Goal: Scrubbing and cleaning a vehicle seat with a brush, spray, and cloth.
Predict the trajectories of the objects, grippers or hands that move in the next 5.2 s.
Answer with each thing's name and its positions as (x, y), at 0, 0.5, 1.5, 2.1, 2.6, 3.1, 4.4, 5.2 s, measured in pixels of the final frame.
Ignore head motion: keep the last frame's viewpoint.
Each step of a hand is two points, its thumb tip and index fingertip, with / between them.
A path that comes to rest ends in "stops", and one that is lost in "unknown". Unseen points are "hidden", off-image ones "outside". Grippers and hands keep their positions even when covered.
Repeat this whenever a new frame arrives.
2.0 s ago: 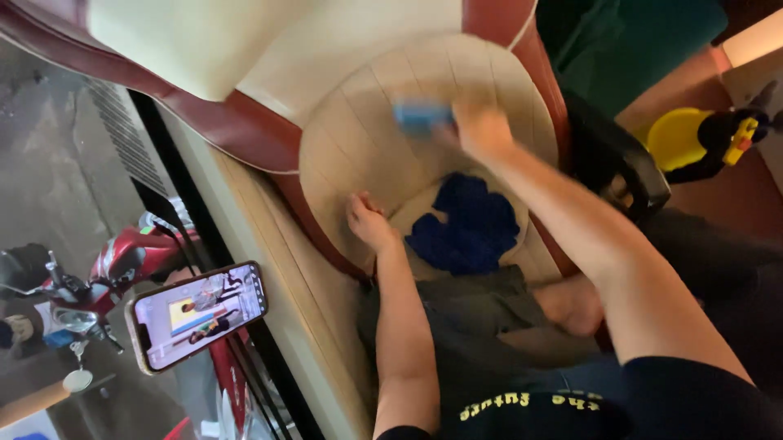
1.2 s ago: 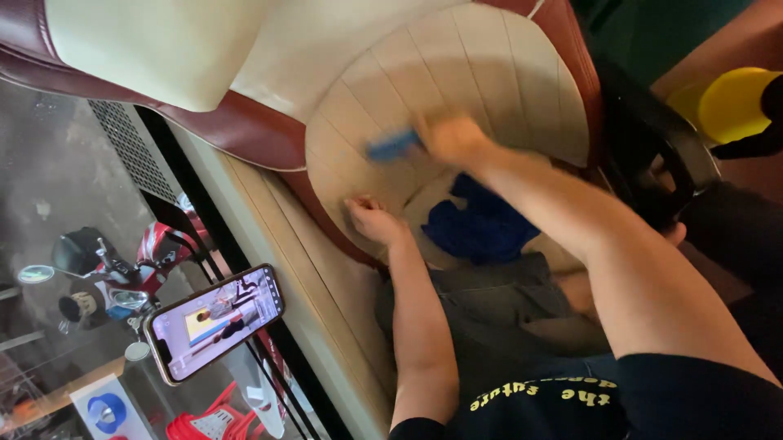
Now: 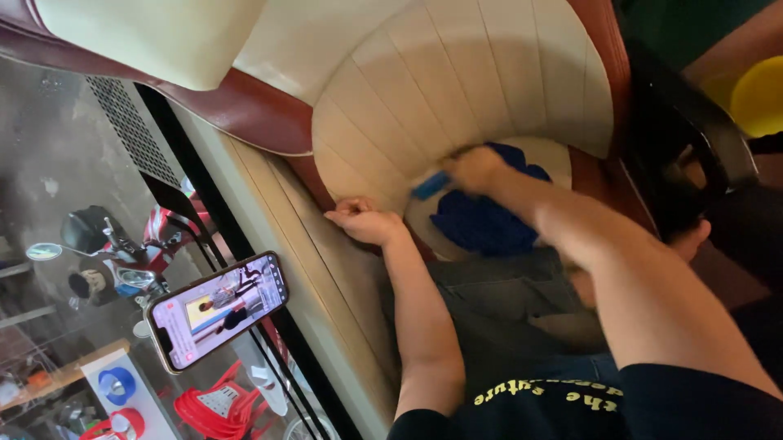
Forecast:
blue scrub brush: (432, 185) (469, 158) (527, 110) (493, 114) (465, 40) outside (299, 61) outside
left hand: (324, 216)/(354, 210) (340, 200)/(368, 197) (396, 159)/(416, 179) (391, 154)/(413, 175) (393, 157)/(413, 175) (394, 150)/(416, 170) (397, 154)/(419, 163) (393, 153)/(417, 170)
right hand: (448, 190)/(444, 167) (481, 164)/(492, 139) (546, 128)/(570, 108) (506, 131)/(527, 112) (472, 62)/(506, 46) outside (315, 85)/(348, 74) (391, 17)/(412, 25)

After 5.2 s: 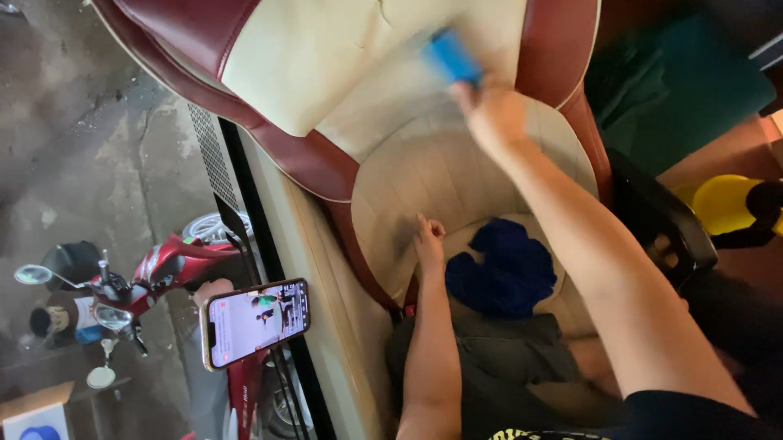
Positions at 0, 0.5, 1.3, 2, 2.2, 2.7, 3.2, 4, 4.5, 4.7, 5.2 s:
blue scrub brush: (453, 59) (384, 210) (391, 233) (396, 177) (422, 248) (549, 203) (562, 176) (550, 233) (556, 232) (550, 227) (526, 235)
dark blue cloth: (503, 270) (503, 270) (503, 270) (503, 270) (503, 270) (503, 270) (503, 270) (490, 264) (497, 267) (493, 263) (447, 286)
left hand: (418, 215)/(437, 233) (384, 242)/(410, 246) (347, 309)/(380, 302) (361, 292)/(391, 292) (360, 282)/(388, 286) (375, 266)/(398, 277) (460, 264)/(448, 262) (520, 288)/(510, 261) (518, 295)/(505, 261) (512, 291)/(501, 261) (424, 294)/(418, 280)
right hand: (440, 106)/(453, 115) (397, 220)/(409, 197) (404, 243)/(409, 217) (406, 191)/(418, 183) (432, 255)/(438, 233) (534, 219)/(534, 225) (559, 198)/(574, 188) (552, 249)/(565, 253) (556, 249)/(562, 257) (554, 247)/(563, 248) (543, 245)/(558, 238)

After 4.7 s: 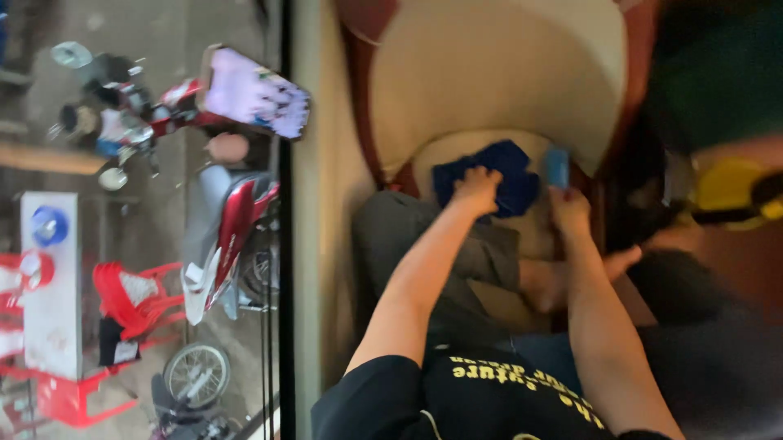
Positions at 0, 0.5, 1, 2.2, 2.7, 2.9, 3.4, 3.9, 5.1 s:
blue scrub brush: (558, 169) (530, 155) (464, 141) (575, 172) (567, 170) (568, 167) (568, 167) (596, 175) (564, 169)
dark blue cloth: (489, 178) (437, 162) (445, 170) (410, 155) (454, 155) (429, 161) (428, 176) (541, 153) (557, 124)
left hand: (495, 209)/(497, 179) (414, 161)/(413, 146) (431, 179)/(419, 165) (434, 141)/(427, 160) (438, 136)/(422, 152) (396, 151)/(362, 136) (427, 159)/(424, 164) (543, 155)/(547, 144) (564, 125)/(561, 121)
right hand: (553, 187)/(560, 194) (541, 168)/(558, 169) (478, 157)/(484, 159) (573, 191)/(574, 206) (566, 187)/(568, 203) (566, 184)/(567, 201) (566, 186)/(566, 198) (588, 191)/(578, 201) (565, 186)/(561, 198)

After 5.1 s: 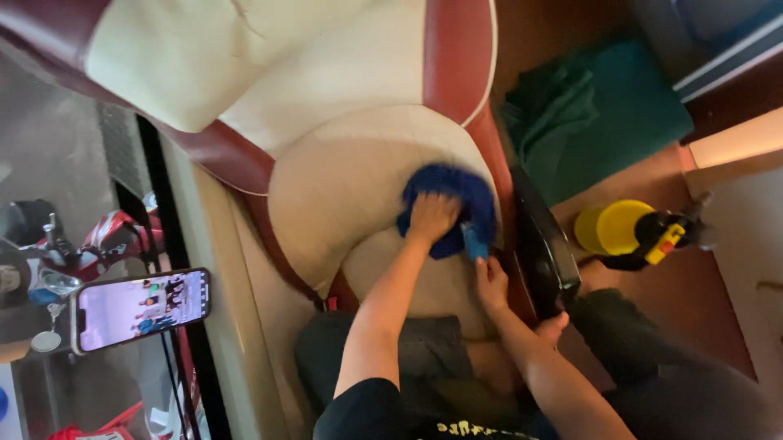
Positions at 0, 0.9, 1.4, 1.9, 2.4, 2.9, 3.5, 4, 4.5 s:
blue scrub brush: (473, 241) (470, 241) (479, 242) (473, 242) (465, 232) (466, 239) (480, 238) (647, 243) outside
dark blue cloth: (451, 205) (374, 80) (366, 94) (325, 222) (382, 233) (376, 175) (460, 194) (498, 197) (445, 232)
left hand: (457, 206)/(454, 202) (409, 86)/(400, 51) (357, 101)/(364, 56) (316, 241)/(290, 216) (357, 237)/(347, 224) (385, 189)/(394, 164) (462, 200)/(457, 186) (521, 230)/(515, 212) (620, 282)/(605, 230)
right hand: (479, 258)/(480, 267) (474, 258)/(474, 266) (483, 260)/(484, 268) (477, 260)/(480, 272) (473, 249)/(475, 261) (472, 258)/(472, 263) (484, 259)/(483, 265) (651, 282)/(635, 280) outside

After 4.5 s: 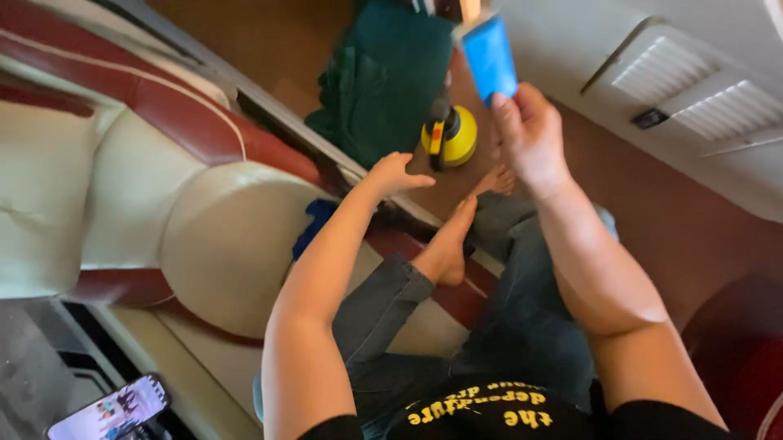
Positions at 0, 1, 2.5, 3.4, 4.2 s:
blue scrub brush: (489, 57) (466, 50) (424, 3) (429, 16) (431, 18)
yellow pump spray bottle: (449, 133) (422, 120) (323, 61) (158, 168) (181, 168)
left hand: (430, 181)/(409, 152) (394, 66)/(408, 93) (254, 78)/(282, 68) (59, 218)/(98, 198) (76, 213)/(110, 188)
right hand: (501, 93)/(499, 109) (475, 76)/(484, 95) (430, 36)/(443, 50) (437, 45)/(461, 59) (439, 46)/(462, 64)

